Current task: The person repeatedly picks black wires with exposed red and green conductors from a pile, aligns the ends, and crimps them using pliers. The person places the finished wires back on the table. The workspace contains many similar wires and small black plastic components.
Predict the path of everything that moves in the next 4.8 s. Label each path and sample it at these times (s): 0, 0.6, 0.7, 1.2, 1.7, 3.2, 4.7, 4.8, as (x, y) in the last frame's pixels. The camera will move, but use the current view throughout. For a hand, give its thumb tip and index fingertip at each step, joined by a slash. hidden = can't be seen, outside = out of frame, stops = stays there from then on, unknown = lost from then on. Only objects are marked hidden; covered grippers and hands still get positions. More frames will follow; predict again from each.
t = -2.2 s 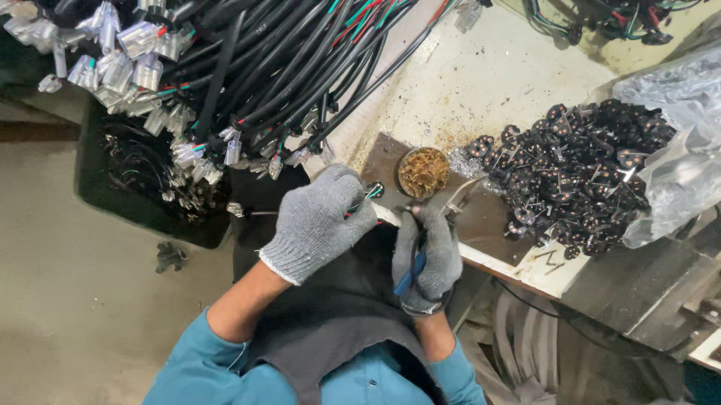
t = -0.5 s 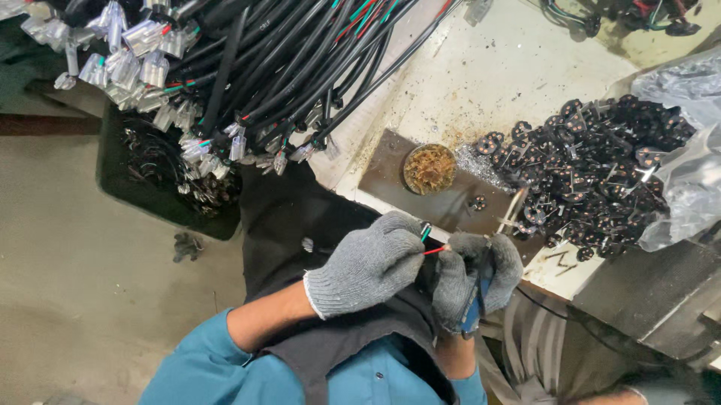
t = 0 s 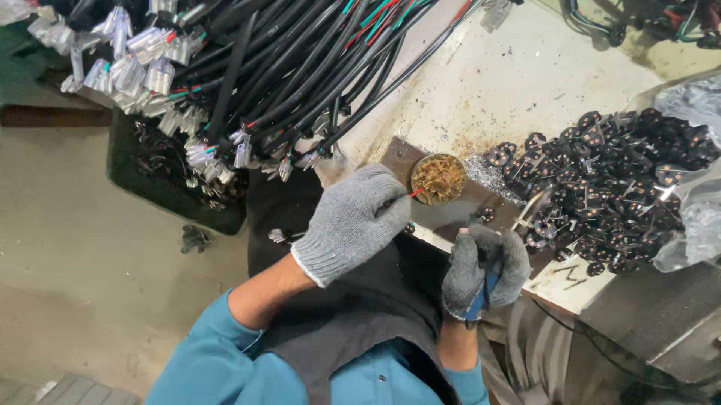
blue-handled soldering iron: (496, 264) (438, 253) (437, 255) (442, 260) (440, 261) (462, 287) (454, 289) (462, 284)
black cable with red and green leads and round terminal: (363, 219) (377, 227) (379, 227) (382, 231) stops
left hand: (407, 206)/(400, 201) (403, 220)/(400, 212) (403, 222)/(402, 216) (409, 227)/(404, 218) (415, 232)/(404, 223) stops
right hand: (465, 236)/(508, 235) (407, 234)/(432, 221) (403, 232)/(427, 225) (418, 229)/(431, 230) (421, 235)/(430, 228) (452, 277)/(450, 261) (443, 265)/(444, 257) (447, 268)/(443, 257)

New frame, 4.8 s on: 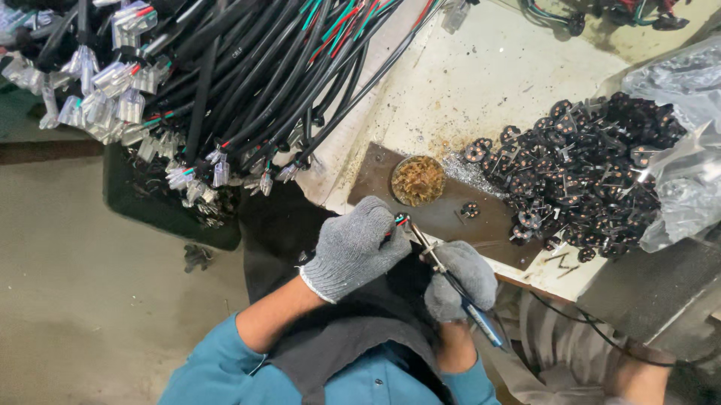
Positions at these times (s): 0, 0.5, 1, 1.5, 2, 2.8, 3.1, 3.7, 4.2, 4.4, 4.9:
blue-handled soldering iron: (452, 281) (520, 299) (497, 266) (437, 257) (485, 254) (480, 247) (483, 273) (448, 245) (448, 258) (447, 267) (471, 240)
black cable with red and green leads and round terminal: (370, 237) (374, 240) (371, 241) (349, 232) (353, 227) (357, 225) (357, 226) (356, 227) (365, 225) (360, 225) (345, 281)
small round black terminal disc: (469, 210) (469, 210) (469, 210) (435, 218) (434, 212) stops
small round black terminal disc: hidden hidden hidden hidden hidden (475, 211) (459, 226) (448, 216) (461, 216) (455, 226) hidden
left hand: (405, 235)/(386, 229) (404, 233)/(387, 231) (402, 231)/(385, 231) (378, 219)/(362, 217) (381, 215)/(368, 214) (383, 216)/(369, 213) (382, 218)/(369, 217) (382, 216)/(370, 214) (383, 217)/(369, 217) (382, 217)/(367, 214) (338, 289)/(360, 275)
right hand: (436, 267)/(432, 256) (512, 267)/(512, 255) (495, 243)/(496, 230) (416, 230)/(434, 222) (469, 211)/(508, 202) (470, 215)/(502, 203) (461, 236)/(498, 225) (450, 222)/(458, 208) (441, 244)/(451, 220) (449, 238)/(458, 222) (457, 221)/(470, 213)

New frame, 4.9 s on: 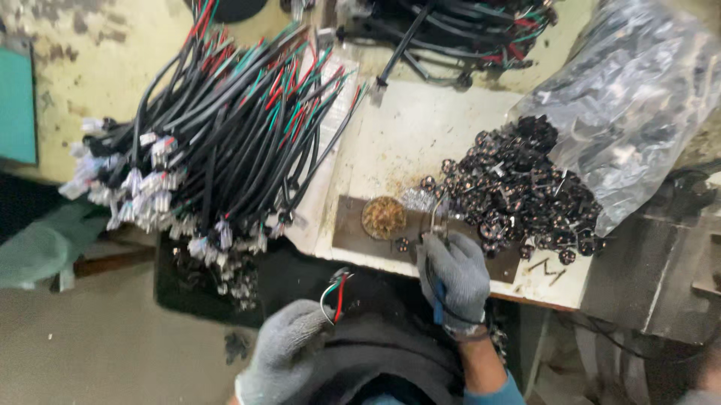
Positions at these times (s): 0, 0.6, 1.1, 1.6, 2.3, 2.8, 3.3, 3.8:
blue-handled soldering iron: (437, 261) (447, 266) (508, 305) (455, 298) (441, 282) (445, 281) (426, 326) (437, 271)
black cable with red and green leads: hidden hidden (273, 186) (374, 313) (366, 294) (364, 293) (359, 286) (340, 269)
left hand: (327, 325)/(339, 306) (356, 159)/(350, 122) (272, 173)/(262, 173) (388, 307)/(395, 303) (380, 294)/(384, 294) (382, 289)/(382, 281) (379, 279)/(376, 277) (374, 249)/(364, 249)
right hand: (424, 248)/(427, 237) (438, 249)/(443, 236) (461, 279)/(464, 265) (454, 280)/(469, 268) (418, 281)/(446, 250) (409, 287)/(433, 257) (402, 305)/(415, 286) (419, 258)/(425, 249)

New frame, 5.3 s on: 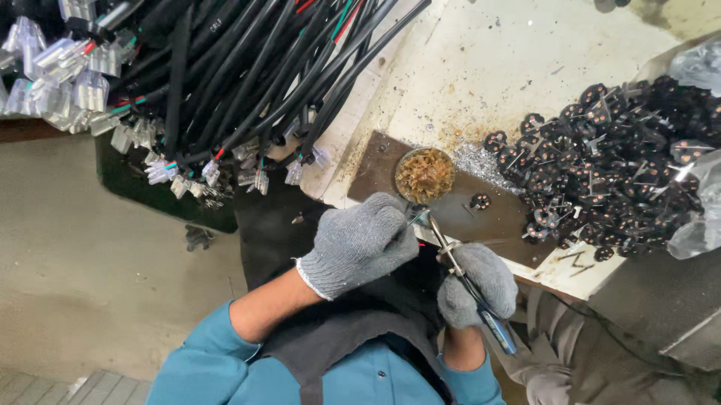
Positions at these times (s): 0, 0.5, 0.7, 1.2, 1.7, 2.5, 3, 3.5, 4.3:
blue-handled soldering iron: (467, 283) (476, 278) (479, 279) (478, 277) (459, 280) (464, 276) (579, 329) (492, 269) (544, 324)
right hand: (453, 265)/(454, 253) (459, 271)/(465, 251) (466, 271)/(468, 249) (463, 265)/(470, 247) (446, 265)/(452, 252) (456, 256)/(453, 245) (516, 256)/(523, 233) (481, 243)/(488, 219) (524, 297)/(513, 267)

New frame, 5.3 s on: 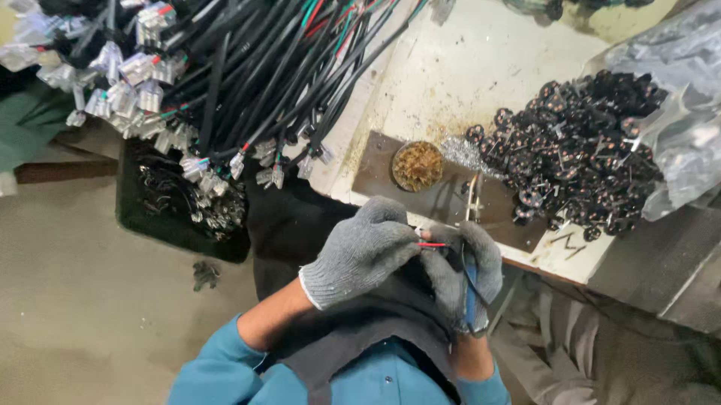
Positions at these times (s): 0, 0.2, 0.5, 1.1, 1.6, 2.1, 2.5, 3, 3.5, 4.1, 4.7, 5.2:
blue-handled soldering iron: (470, 253) (479, 259) (525, 252) (478, 242) (428, 240) (437, 237) (436, 236) (433, 233) (451, 244) (461, 256) (475, 270) (463, 276)
black cable with red and green leads: (389, 245) (390, 252) (384, 246) (370, 198) (371, 220) (375, 212) (366, 211) (367, 218) (365, 224) (382, 249) (373, 229) (374, 230)
small round black terminal disc: (421, 233) (423, 239) (420, 230) (414, 220) (409, 214) (410, 207) stops
left hand: (414, 255)/(411, 236) (415, 261)/(411, 245) (412, 248)/(407, 235) (399, 189)/(388, 187) (394, 216)/(388, 210) (394, 208)/(398, 197) (388, 212)/(375, 183) (388, 214)/(380, 201) (389, 220)/(383, 212) (408, 248)/(406, 238) (401, 224)/(391, 213) (401, 227)/(391, 212)
right hand: (428, 257)/(466, 235) (436, 256)/(478, 235) (484, 227)/(509, 224) (454, 223)/(465, 215) (397, 230)/(424, 213) (406, 220)/(426, 210) (399, 218)/(427, 208) (398, 214)/(421, 204) (413, 231)/(450, 213) (423, 249)/(464, 226) (456, 252)/(459, 241) (448, 256)/(449, 246)

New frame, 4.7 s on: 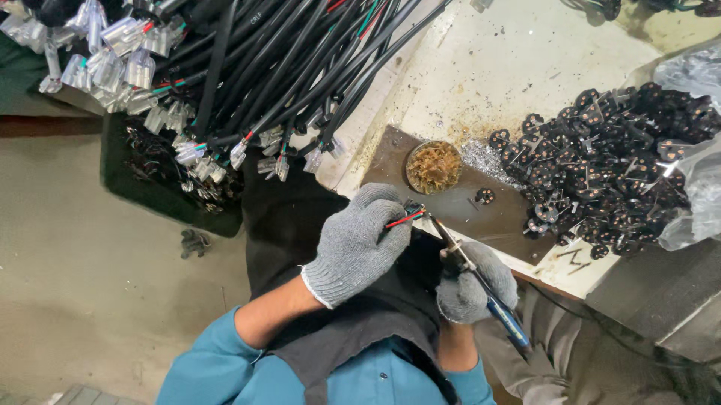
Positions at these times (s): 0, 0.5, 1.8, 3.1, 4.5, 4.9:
blue-handled soldering iron: (477, 278) (463, 283) (467, 279) (463, 274) (585, 331) (510, 257)
left hand: (408, 228)/(399, 215) (408, 231)/(399, 214) (411, 232)/(400, 216) (413, 241)/(400, 220) stops
right hand: (460, 258)/(463, 246) (451, 261)/(452, 250) (457, 261)/(458, 247) (452, 256)/(455, 243) (537, 244)/(532, 216) (508, 245)/(515, 225)

